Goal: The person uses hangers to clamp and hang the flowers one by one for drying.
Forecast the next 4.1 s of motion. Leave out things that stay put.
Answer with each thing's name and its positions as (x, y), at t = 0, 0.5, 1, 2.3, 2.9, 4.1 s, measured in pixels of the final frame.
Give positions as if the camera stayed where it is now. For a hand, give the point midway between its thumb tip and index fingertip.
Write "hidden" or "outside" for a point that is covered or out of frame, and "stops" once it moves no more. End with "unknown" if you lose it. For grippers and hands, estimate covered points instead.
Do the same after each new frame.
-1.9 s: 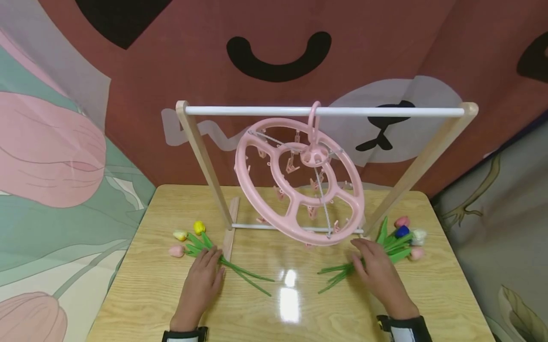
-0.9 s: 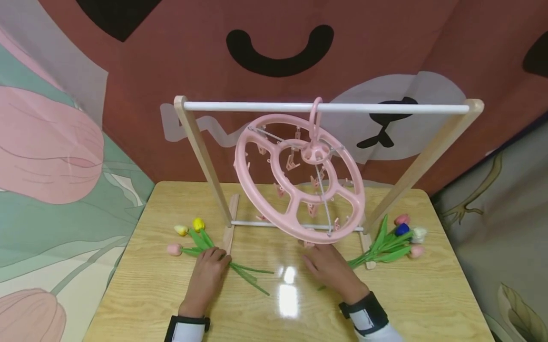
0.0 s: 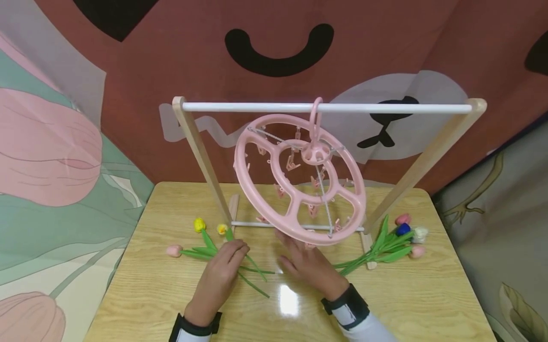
pale yellow tulip: (238, 247) (249, 247) (243, 237) (245, 220) (252, 218) (266, 223)
left hand: (245, 252) (247, 245) (244, 232) (255, 229) (262, 226) (275, 226)
right hand: (281, 246) (275, 249) (278, 251) (259, 221) (263, 216) (275, 210)

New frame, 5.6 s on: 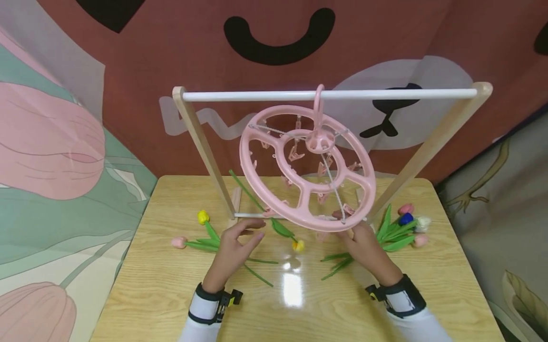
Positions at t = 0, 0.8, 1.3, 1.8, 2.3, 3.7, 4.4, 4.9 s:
pink tulip: (207, 248) (207, 248) (212, 241) (265, 237) (309, 245) (295, 237) stops
left hand: (265, 230) (235, 253) (237, 253) (266, 247) (289, 248) (302, 242) (306, 238) (307, 233)
right hand: (336, 221) (346, 219) (337, 234) (326, 241) (314, 249) (321, 228) (316, 221) (315, 223)

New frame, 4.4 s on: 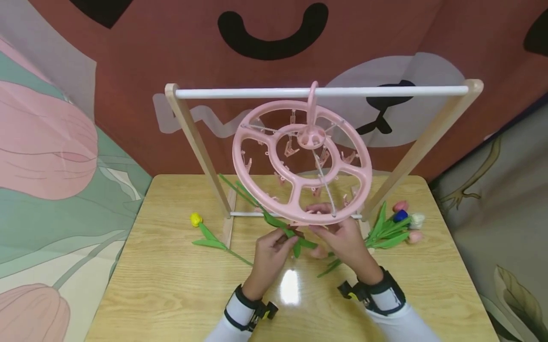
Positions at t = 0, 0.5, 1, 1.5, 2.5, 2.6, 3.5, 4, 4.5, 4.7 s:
pink round clip hanger: (304, 156) (304, 155) (302, 154) (297, 157) (286, 154) (287, 154) (300, 156) stops
pink tulip: (289, 232) (291, 231) (291, 231) (284, 228) (267, 226) (267, 226) (260, 221) (254, 220) (258, 220) (258, 220)
left hand: (301, 236) (303, 231) (303, 230) (293, 228) (276, 226) (276, 227) (269, 220) (260, 222) (244, 260) (245, 262)
right hand: (312, 219) (310, 221) (308, 220) (316, 233) (352, 199) (347, 194) (346, 214) (365, 222) (354, 235) (345, 240)

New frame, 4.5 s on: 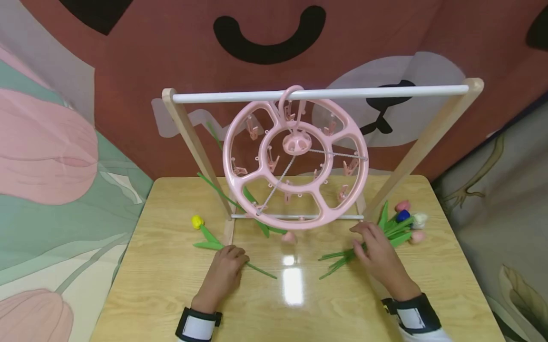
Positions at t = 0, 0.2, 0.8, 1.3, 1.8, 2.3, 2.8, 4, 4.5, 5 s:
bright yellow tulip: (221, 247) (223, 249) (249, 250) (279, 254) (278, 247) (279, 241) (278, 239) (283, 235) stops
left hand: (245, 262) (247, 264) (269, 257) (285, 252) (271, 242) (288, 242) (289, 241) (295, 239) stops
right hand: (355, 236) (347, 241) (321, 254) (305, 253) (309, 258) (308, 253) (309, 232) (299, 228) stops

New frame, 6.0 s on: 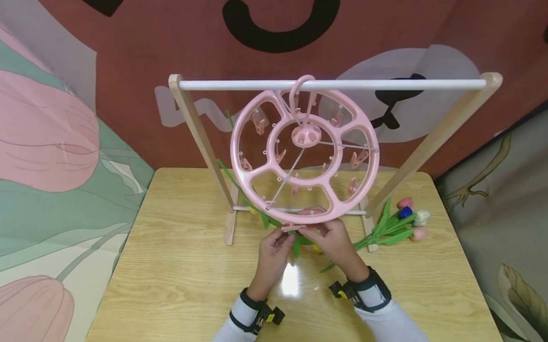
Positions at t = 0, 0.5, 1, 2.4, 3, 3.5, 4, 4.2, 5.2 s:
pink round clip hanger: (305, 150) (300, 150) (293, 147) (301, 148) stops
white tulip: (384, 234) (384, 234) (384, 234) (379, 238) (368, 240) (344, 245) (328, 243) (326, 243) (312, 238)
left hand: (297, 229) (293, 230) (280, 227) (275, 234) (310, 255) (313, 251) (302, 246) (298, 244) (318, 260)
right hand: (303, 223) (343, 228) (388, 228) (379, 238) (360, 240) (338, 245) (344, 243) (356, 242) (352, 238)

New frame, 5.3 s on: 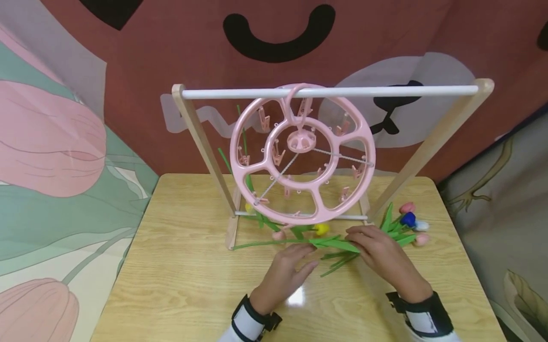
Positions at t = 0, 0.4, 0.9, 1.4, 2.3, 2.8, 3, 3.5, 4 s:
white tulip: (310, 241) (299, 241) (292, 238) (300, 242) (302, 239) (296, 237) stops
left hand: (321, 259) (320, 240) (314, 240) (316, 244) (315, 244) (309, 241) (308, 240) stops
right hand: (351, 242) (341, 243) (346, 226) (348, 193) (335, 218) (327, 226) (324, 227) (314, 229) (311, 229)

